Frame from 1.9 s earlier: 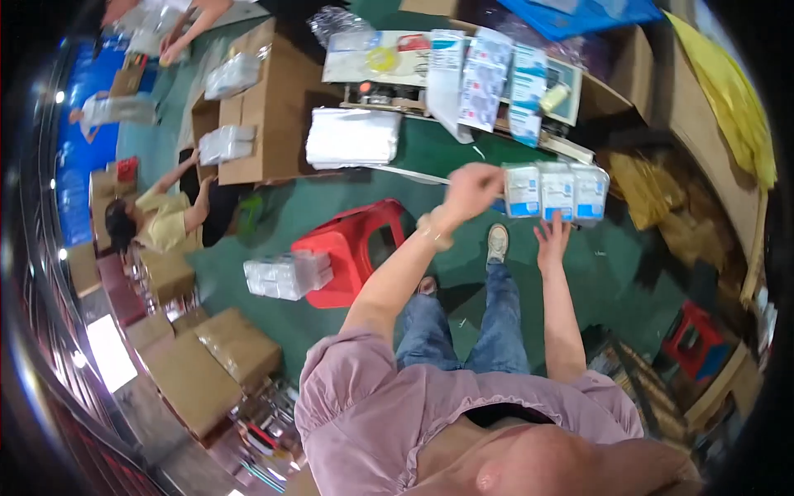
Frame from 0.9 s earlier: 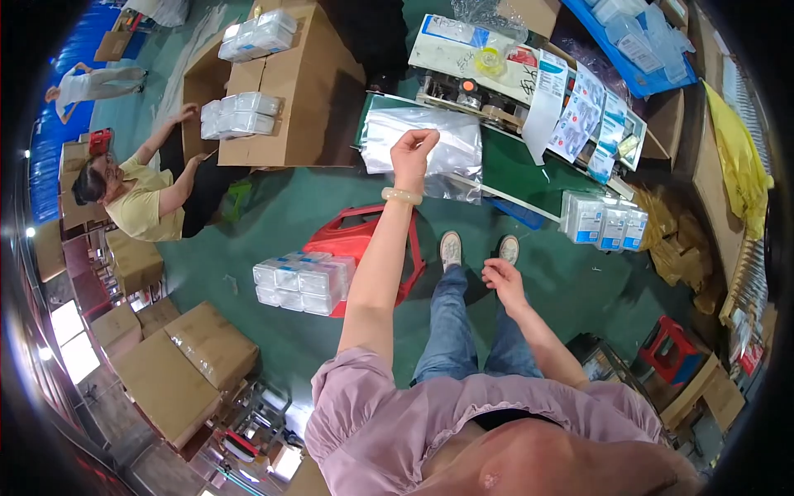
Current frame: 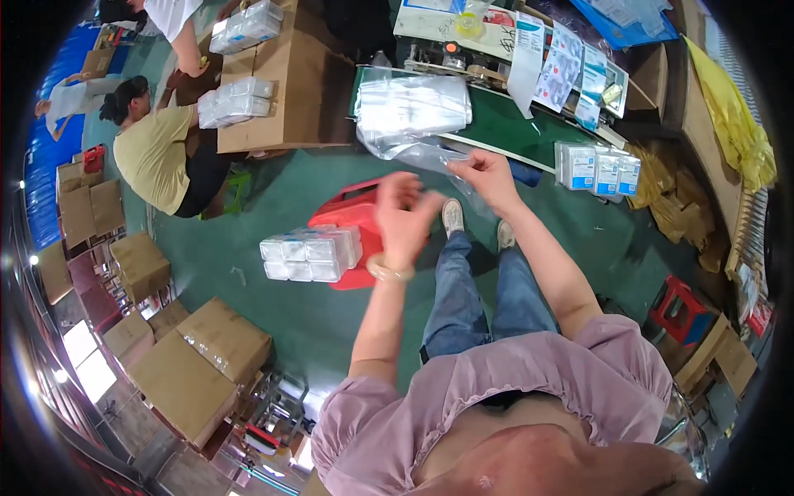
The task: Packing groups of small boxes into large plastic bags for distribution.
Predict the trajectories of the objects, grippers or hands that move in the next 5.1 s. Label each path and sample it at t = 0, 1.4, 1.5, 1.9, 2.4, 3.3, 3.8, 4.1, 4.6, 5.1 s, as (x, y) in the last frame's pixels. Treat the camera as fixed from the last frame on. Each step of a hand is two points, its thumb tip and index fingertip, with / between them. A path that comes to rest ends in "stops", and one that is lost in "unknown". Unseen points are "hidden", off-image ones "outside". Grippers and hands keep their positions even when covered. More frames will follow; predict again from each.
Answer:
stack of small boxes with blue and white labels: (598, 170) (592, 165) (592, 165) (588, 184) (587, 182) (579, 267) (573, 333) (563, 357) (559, 373) (573, 363)
clear plastic bag: (419, 149) (461, 273) (464, 268) (494, 269) (519, 222) (539, 242) (560, 262) (572, 287) (612, 313) (630, 323)
left hand: (440, 196)/(412, 177) (480, 291)/(477, 288) (482, 292)/(479, 289) (487, 275)/(484, 272) (526, 197)/(533, 168) (544, 242)/(541, 229) (561, 260)/(561, 250) (572, 286)/(569, 276) (597, 353)/(601, 346) (570, 379)/(590, 383)
right hand: (450, 167)/(464, 178) (574, 163)/(557, 159) (567, 163)/(556, 160) (595, 203)/(578, 189) (605, 197)/(583, 181) (600, 279)/(579, 264) (581, 346)/(577, 312) (567, 369)/(577, 326) (556, 370)/(593, 325) (568, 367)/(612, 317)

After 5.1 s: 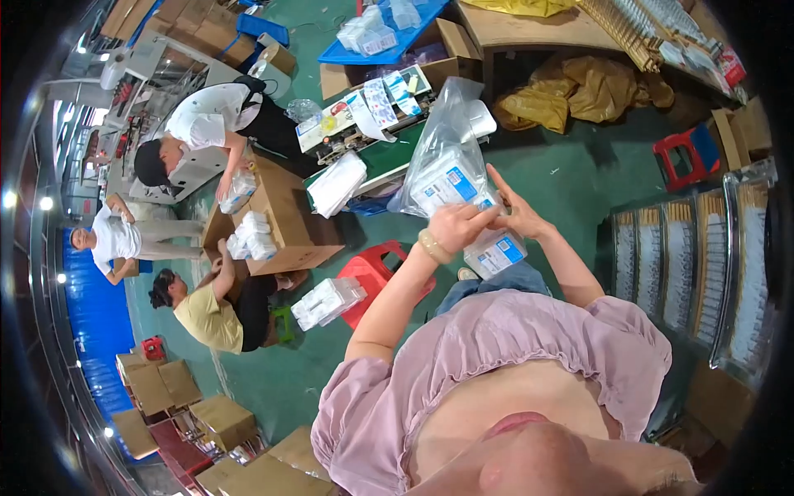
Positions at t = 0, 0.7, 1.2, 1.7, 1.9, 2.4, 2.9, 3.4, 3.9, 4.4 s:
stack of small boxes with blue and white labels: (469, 213) (478, 215) (476, 252) (479, 253) (475, 249) (477, 236) (468, 246) (437, 306) (405, 398) (334, 446)
clear plastic bag: (447, 149) (456, 146) (466, 176) (465, 202) (462, 208) (463, 224) (465, 241) (435, 308) (407, 402) (335, 446)
left hand: (484, 226)/(497, 212) (442, 207)/(427, 181) (456, 236)/(456, 212) (476, 269)/(462, 238) (464, 275)/(440, 241) (449, 271)/(448, 265) (436, 244)/(433, 250) (421, 336)/(421, 337) (419, 421)/(416, 416) (338, 449)/(345, 454)
right hand: (492, 228)/(491, 172) (501, 227)/(498, 177) (494, 266)/(506, 214) (507, 254)/(494, 236) (510, 265)/(502, 256) (509, 257)/(521, 266) (496, 216)/(495, 222) (432, 274)/(437, 272) (397, 387)/(394, 381) (314, 435)/(313, 433)

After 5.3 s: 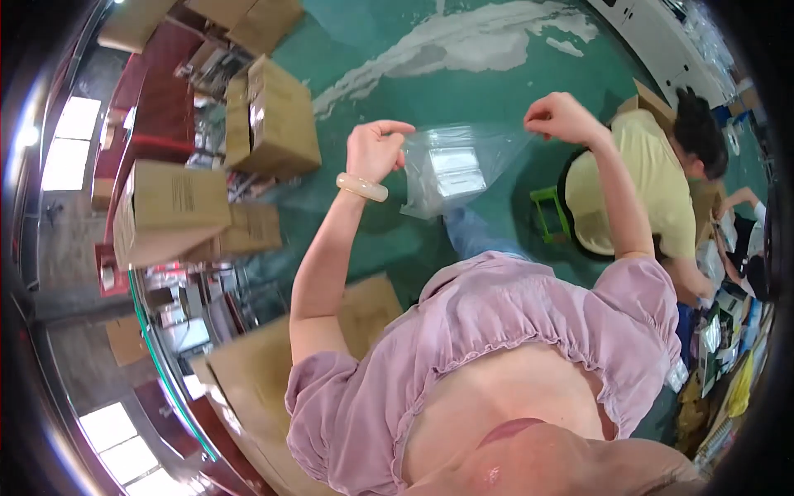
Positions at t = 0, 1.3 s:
stack of small boxes with blue and white labels: (452, 169) outside
clear plastic bag: (457, 165) outside
left hand: (399, 138)/(411, 132) outside
right hand: (534, 125)/(533, 125) outside

